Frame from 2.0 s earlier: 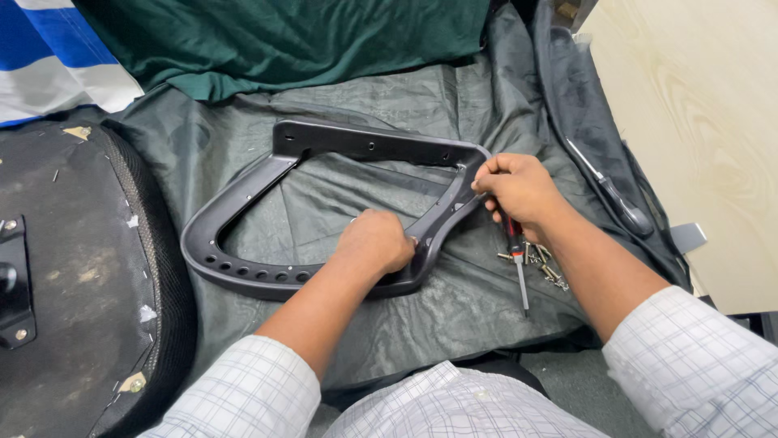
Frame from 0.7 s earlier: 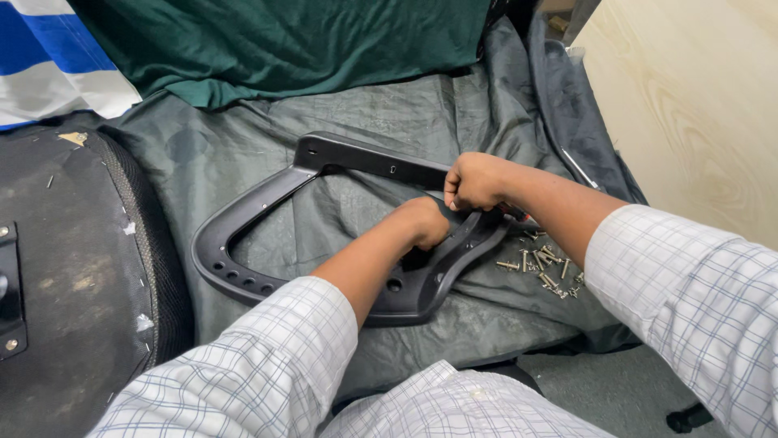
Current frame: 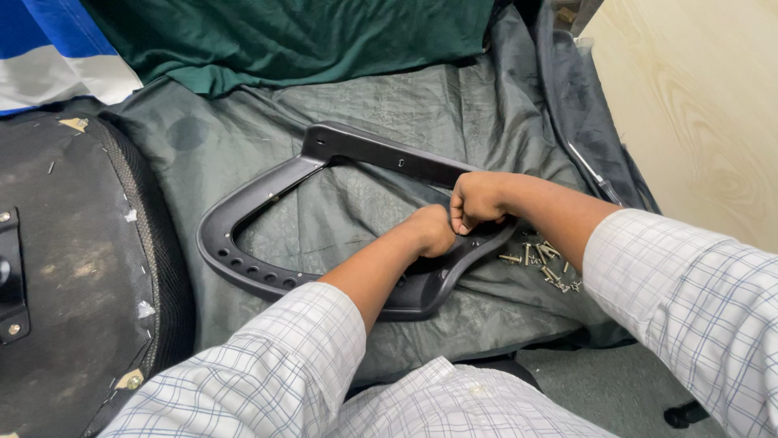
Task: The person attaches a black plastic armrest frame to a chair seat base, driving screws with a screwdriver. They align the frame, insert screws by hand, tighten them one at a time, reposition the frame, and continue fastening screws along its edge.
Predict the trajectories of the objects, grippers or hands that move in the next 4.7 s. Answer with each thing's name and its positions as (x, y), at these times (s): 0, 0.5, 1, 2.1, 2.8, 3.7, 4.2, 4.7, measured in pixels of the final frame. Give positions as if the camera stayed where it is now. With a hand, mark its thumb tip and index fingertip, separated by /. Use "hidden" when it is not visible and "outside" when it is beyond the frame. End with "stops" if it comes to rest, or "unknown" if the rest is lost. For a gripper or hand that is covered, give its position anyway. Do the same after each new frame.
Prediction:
red and black screwdriver: hidden hidden hidden (570, 118) (547, 168) (548, 200) (536, 181) (537, 186)
left hand: (453, 233)/(442, 238) (454, 231)/(441, 234) (458, 231)/(438, 233) (461, 233)/(458, 231) (457, 234)/(456, 231) (442, 241)/(442, 239) (455, 241)/(452, 236) (467, 235)/(464, 231)
right hand: (466, 234)/(462, 233) (462, 235)/(456, 229) (463, 232)/(459, 230) (558, 126)/(572, 98) (537, 169)/(552, 140) (543, 193)/(551, 150) (534, 168)/(549, 133) (546, 172)/(558, 139)

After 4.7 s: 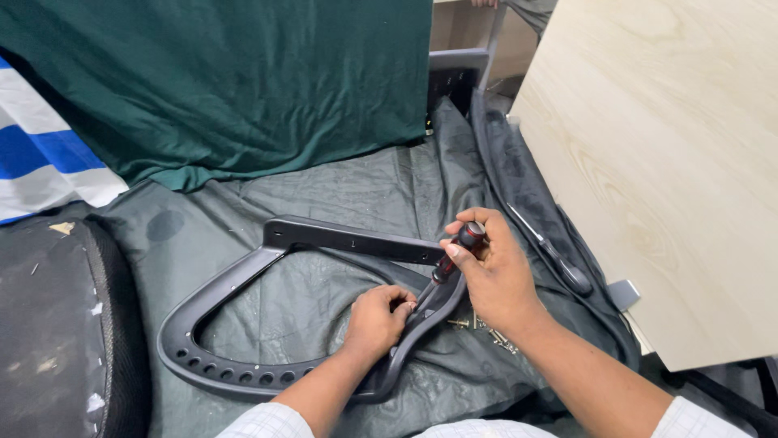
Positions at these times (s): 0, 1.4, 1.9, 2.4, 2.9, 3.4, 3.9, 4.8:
red and black screwdriver: (449, 262) (448, 259) (442, 260) (437, 267) (442, 267) (421, 265) (405, 257) (411, 257)
right hand: (454, 249)/(460, 221) (459, 248)/(466, 221) (452, 247)/(458, 221) (441, 258)/(444, 234) (449, 254)/(457, 234) (422, 255)/(418, 237) (409, 239)/(387, 211) (422, 239)/(418, 228)

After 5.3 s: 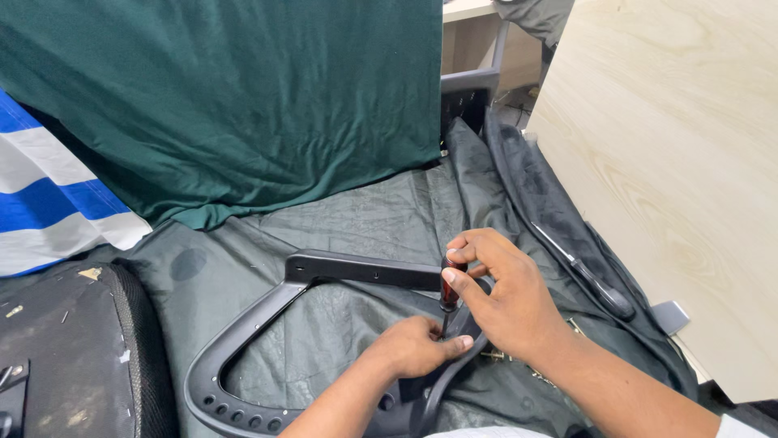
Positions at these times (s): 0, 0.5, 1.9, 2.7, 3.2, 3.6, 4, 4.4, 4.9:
red and black screwdriver: (450, 292) (450, 287) (433, 279) (440, 283) (441, 285) (448, 283) (456, 291) (446, 282) (442, 276)
left hand: (469, 345)/(437, 346) (453, 377)/(433, 334) (478, 368)/(438, 343) (436, 344)/(440, 347) (440, 340)/(449, 338) (438, 339)/(442, 339) (441, 338)/(444, 341) (442, 334)/(446, 334) (445, 339)/(447, 333)
right hand: (451, 272)/(457, 257) (454, 270)/(456, 250) (430, 267)/(425, 239) (437, 265)/(434, 241) (436, 268)/(441, 246) (456, 258)/(455, 249) (450, 268)/(462, 259) (441, 262)/(447, 245) (445, 253)/(443, 241)

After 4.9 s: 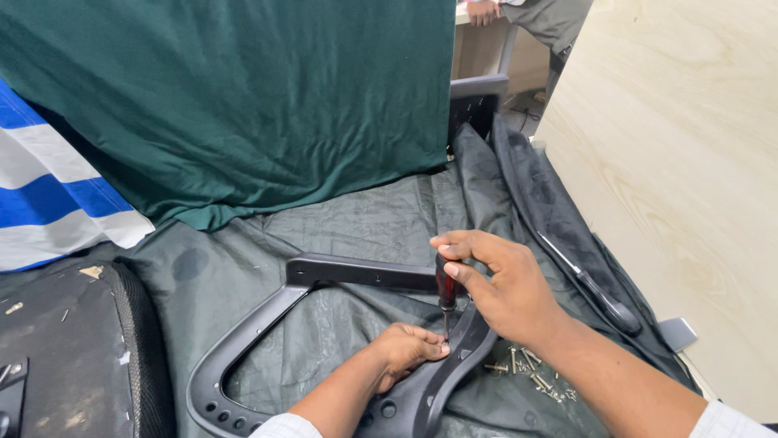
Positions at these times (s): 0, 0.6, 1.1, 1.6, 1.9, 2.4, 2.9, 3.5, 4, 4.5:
red and black screwdriver: (446, 290) (445, 295) (453, 309) (451, 311) (449, 309) (451, 311) (458, 309) (459, 310) (458, 304) (464, 304)
left hand: (447, 352)/(448, 345) (450, 356)/(447, 361) (456, 361)/(450, 364) (456, 357)/(450, 360) (457, 364)/(448, 362) (454, 362)/(446, 361) (455, 355)/(448, 358) (455, 356)/(448, 361) (449, 357)/(450, 354) (446, 351)/(447, 353)
right hand: (449, 267)/(448, 254) (448, 274)/(442, 255) (440, 289)/(448, 275) (437, 287)/(447, 276) (441, 288)/(449, 269) (438, 288)/(445, 275) (453, 287)/(457, 273) (462, 289)/(463, 270) (455, 281)/(464, 258) (469, 281)/(481, 260)

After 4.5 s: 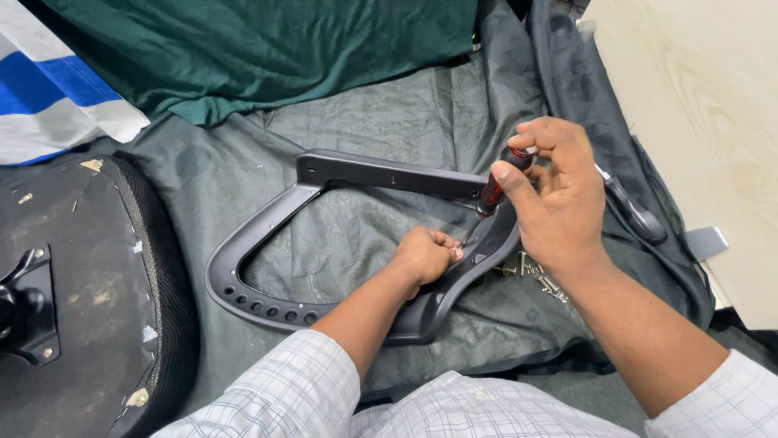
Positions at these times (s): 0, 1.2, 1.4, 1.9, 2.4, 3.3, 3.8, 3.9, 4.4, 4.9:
red and black screwdriver: (492, 193) (499, 197) (496, 197) (481, 195) (485, 195) (482, 213) (480, 206) (478, 208) (483, 214) (489, 207)
left hand: (463, 251)/(464, 253) (462, 250)/(466, 241) (465, 251)/(464, 242) (465, 250)/(463, 239) (466, 254)/(464, 245) (479, 254)/(471, 252) stops
right hand: (501, 169)/(517, 143) (520, 181)/(508, 150) (508, 177)/(507, 154) (483, 176)/(495, 151) (496, 183)/(491, 156) (480, 189)/(495, 170) (498, 187)/(500, 168) (488, 187)/(497, 170) (480, 174)/(508, 157) (508, 174)/(507, 163)

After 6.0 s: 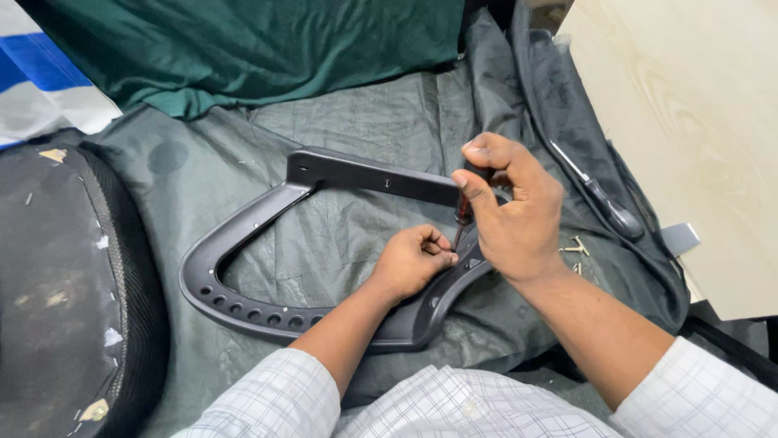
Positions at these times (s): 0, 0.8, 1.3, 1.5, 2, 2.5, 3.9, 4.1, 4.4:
red and black screwdriver: (466, 207) (459, 192) (461, 188) (462, 194) (458, 190) (466, 194) (470, 188) (472, 185) (469, 193)
right hand: (458, 174)/(473, 156) (455, 153)/(455, 141) (470, 160)/(464, 140) (462, 170)/(466, 152) (467, 163)/(453, 142) (470, 165)/(473, 142) (454, 158)/(489, 144) (461, 152)/(491, 135) (476, 174)/(488, 161)

